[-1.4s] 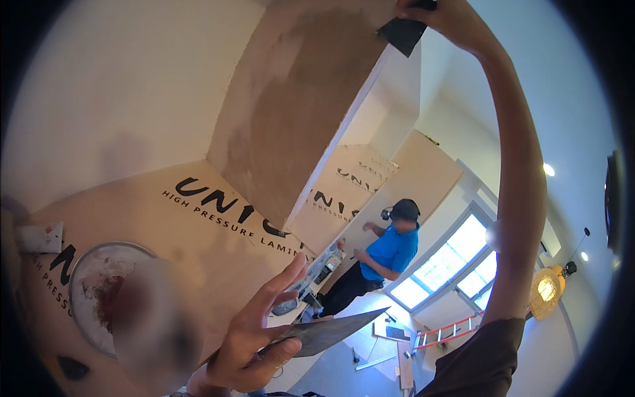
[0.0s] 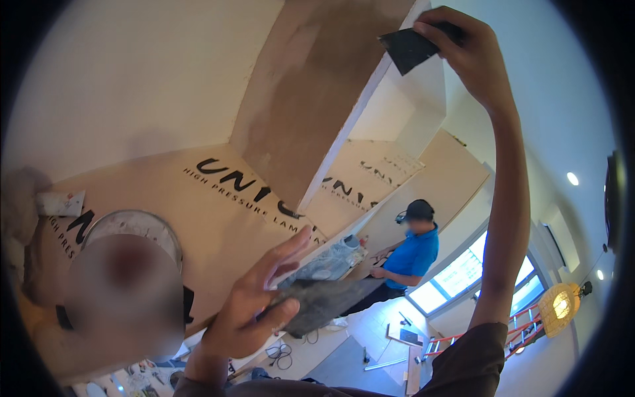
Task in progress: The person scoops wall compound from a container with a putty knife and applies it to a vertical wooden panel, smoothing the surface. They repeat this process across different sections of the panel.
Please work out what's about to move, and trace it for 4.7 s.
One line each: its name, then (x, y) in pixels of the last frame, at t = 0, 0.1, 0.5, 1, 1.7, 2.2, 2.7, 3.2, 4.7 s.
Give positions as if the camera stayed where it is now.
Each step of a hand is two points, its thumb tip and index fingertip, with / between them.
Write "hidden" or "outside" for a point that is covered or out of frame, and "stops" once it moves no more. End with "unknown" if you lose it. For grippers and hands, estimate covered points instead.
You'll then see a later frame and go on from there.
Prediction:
small black putty knife: (417, 45) (405, 56) (366, 99) (340, 133) (301, 204) (356, 241) (320, 320) (336, 288) (348, 192)
wide metal scraper plate: (322, 302) (318, 299) (278, 330) outside (240, 390) (250, 387) (317, 367) (337, 324) (203, 297)
left hand: (298, 302)/(316, 292) (299, 296)/(316, 270) (240, 346)/(254, 277) outside/(175, 387) (219, 391)/(236, 387) (231, 388)/(240, 384) (298, 363)/(310, 357) (329, 329)/(329, 319) (266, 335)/(182, 320)
right hand: (421, 27)/(420, 24) (407, 34)/(408, 28) (367, 71)/(360, 65) (350, 112)/(345, 110) (314, 181)/(310, 179) (370, 223)/(370, 223) (332, 312)/(332, 311) (363, 272)/(369, 268) (375, 190)/(379, 185)

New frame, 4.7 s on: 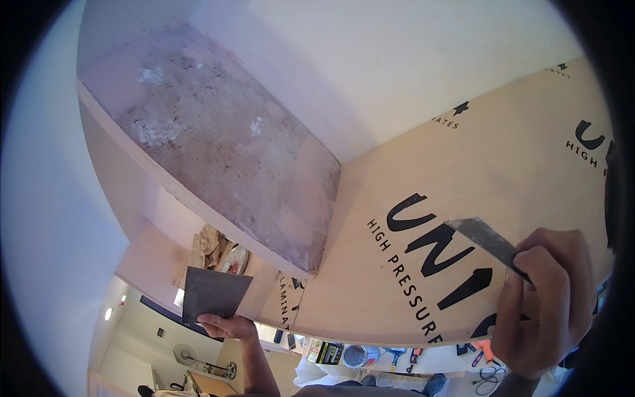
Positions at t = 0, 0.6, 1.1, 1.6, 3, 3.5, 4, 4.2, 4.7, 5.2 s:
small black putty knife: (491, 243) (507, 306) (492, 310) hidden (458, 327) (521, 300) (568, 262) (500, 363) (196, 341) (217, 356)
wide metal scraper plate: (214, 297) (226, 306) (226, 304) (219, 309) (215, 315) (233, 296) (219, 331) (198, 336) (213, 345) (238, 360)
left hand: (196, 318)/(203, 298) (202, 322)/(206, 303) (205, 319)/(197, 308) (204, 324)/(198, 315) (194, 333)/(204, 319) (210, 315)/(218, 294) (199, 341)/(197, 321) (188, 351)/(189, 338) (206, 355)/(209, 347) (233, 363)/(235, 356)
right hand: (523, 269)/(525, 261) (521, 344)/(536, 328) (511, 345)/(517, 331) (430, 368)/(443, 356) (485, 359)/(477, 348) (539, 315)/(548, 313) (565, 287)/(574, 284) (497, 386)/(518, 383) (199, 350)/(187, 345) (221, 359)/(208, 352)

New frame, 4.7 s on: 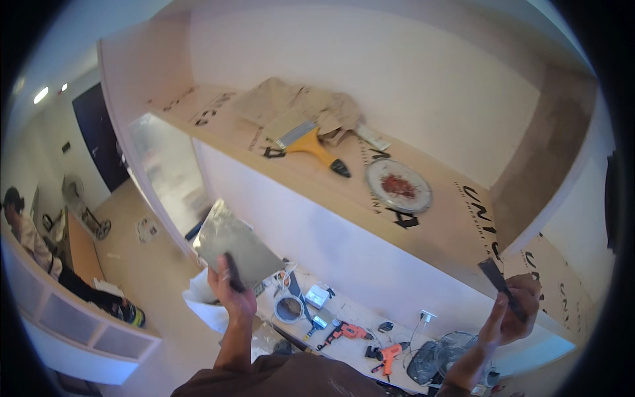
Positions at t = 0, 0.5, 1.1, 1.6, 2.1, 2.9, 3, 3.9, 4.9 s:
small black putty knife: (499, 285) (362, 300) (356, 314) (321, 328) (287, 303) hidden hidden hidden hidden
wide metal scraper plate: (236, 248) (232, 276) (243, 302) outside (300, 350) (300, 334) (301, 333) (292, 340) (297, 336)
left hand: (218, 261)/(217, 246) (224, 278)/(224, 265) (238, 305)/(239, 308) outside (295, 354)/(294, 353) (295, 339)/(295, 336) stops
right hand: (499, 296)/(513, 290) (377, 307)/(381, 295) (358, 316)/(361, 314) (324, 328)/(325, 327) (292, 314)/(291, 311) (292, 313)/(290, 312) (292, 313)/(290, 311) (287, 313)/(285, 311) (287, 314)/(286, 314)

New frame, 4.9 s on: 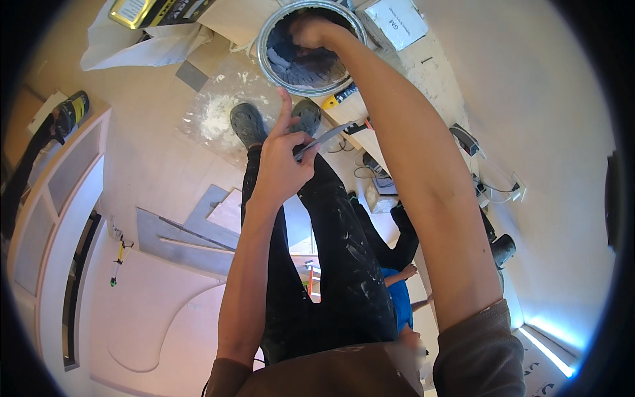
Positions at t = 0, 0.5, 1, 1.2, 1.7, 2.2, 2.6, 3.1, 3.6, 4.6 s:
small black putty knife: hidden (313, 47) (348, 91) (309, 119) (332, 135) (369, 143) (312, 48) hidden hidden (376, 35)
wide metal scraper plate: (322, 139) (258, 136) (289, 97) (282, 93) (262, 104) (248, 93) (198, 126) (226, 129) (231, 124) (268, 64)
left hand: (314, 149)/(311, 144) (245, 140)/(249, 136) (252, 80)/(267, 69) (233, 71)/(260, 62) (204, 85)/(245, 74) (185, 93)/(218, 73) (170, 127)/(190, 109) (195, 128)/(216, 115) (197, 122)/(218, 106) (223, 51)/(249, 48)
right hand: (297, 41)/(292, 38) (328, 45)/(322, 34) (408, 104)/(368, 77) (389, 148)/(337, 135) (391, 164)/(342, 156) (413, 166)/(394, 146) (326, 48)/(320, 44) (313, 42)/(307, 38) (306, 42)/(302, 41) (434, 39)/(396, 17)

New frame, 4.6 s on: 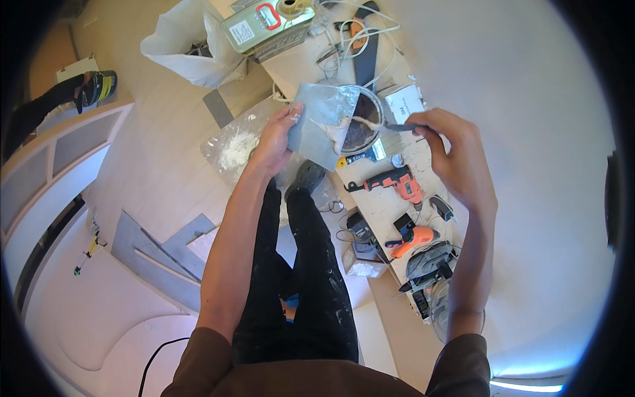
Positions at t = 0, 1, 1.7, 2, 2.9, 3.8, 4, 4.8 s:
small black putty knife: (399, 127) (448, 215) (499, 340) hidden hidden hidden hidden hidden
wide metal scraper plate: (322, 123) (421, 175) (219, 230) hidden hidden hidden hidden hidden
left hand: (298, 103)/(311, 106) (384, 126)/(415, 137) (66, 225)/(164, 86) unknown
right hand: (426, 133)/(411, 120) (448, 233)/(453, 238) (491, 356)/(513, 329) unknown

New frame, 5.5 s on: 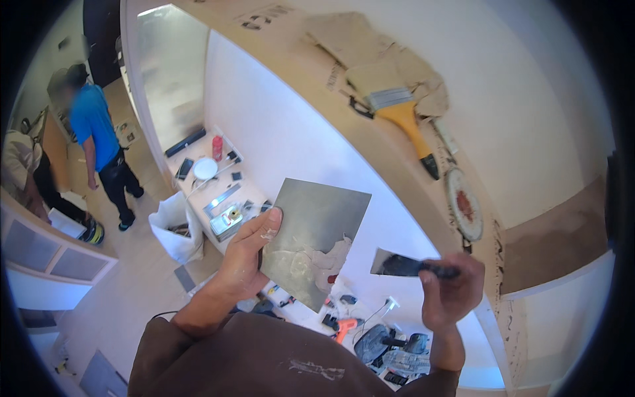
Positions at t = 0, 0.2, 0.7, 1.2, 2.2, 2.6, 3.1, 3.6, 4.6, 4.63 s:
small black putty knife: (407, 265) (341, 249) (311, 236) (303, 245) (285, 254) (317, 263) (325, 244) (301, 231) (288, 252) (286, 256)
wide metal scraper plate: (314, 238) (277, 256) (271, 242) (276, 238) (269, 234) (274, 238) (296, 242) (287, 229) stops
left hand: (273, 209)/(304, 212) (248, 226)/(275, 230) (249, 219)/(268, 229) (267, 242)/(272, 244) (248, 233)/(258, 227) (244, 238)/(248, 225) (272, 233)/(281, 229) (267, 220)/(280, 220) (259, 215)/(277, 224) (258, 214)/(276, 224)
right hand: (420, 271)/(430, 265) (359, 238)/(362, 219) (318, 226)/(317, 217) (315, 239)/(317, 238) (303, 275)/(298, 264) (329, 264)/(326, 257) (323, 259)/(325, 238) (307, 270)/(303, 247) (287, 281)/(289, 262) (287, 284)/(291, 265)

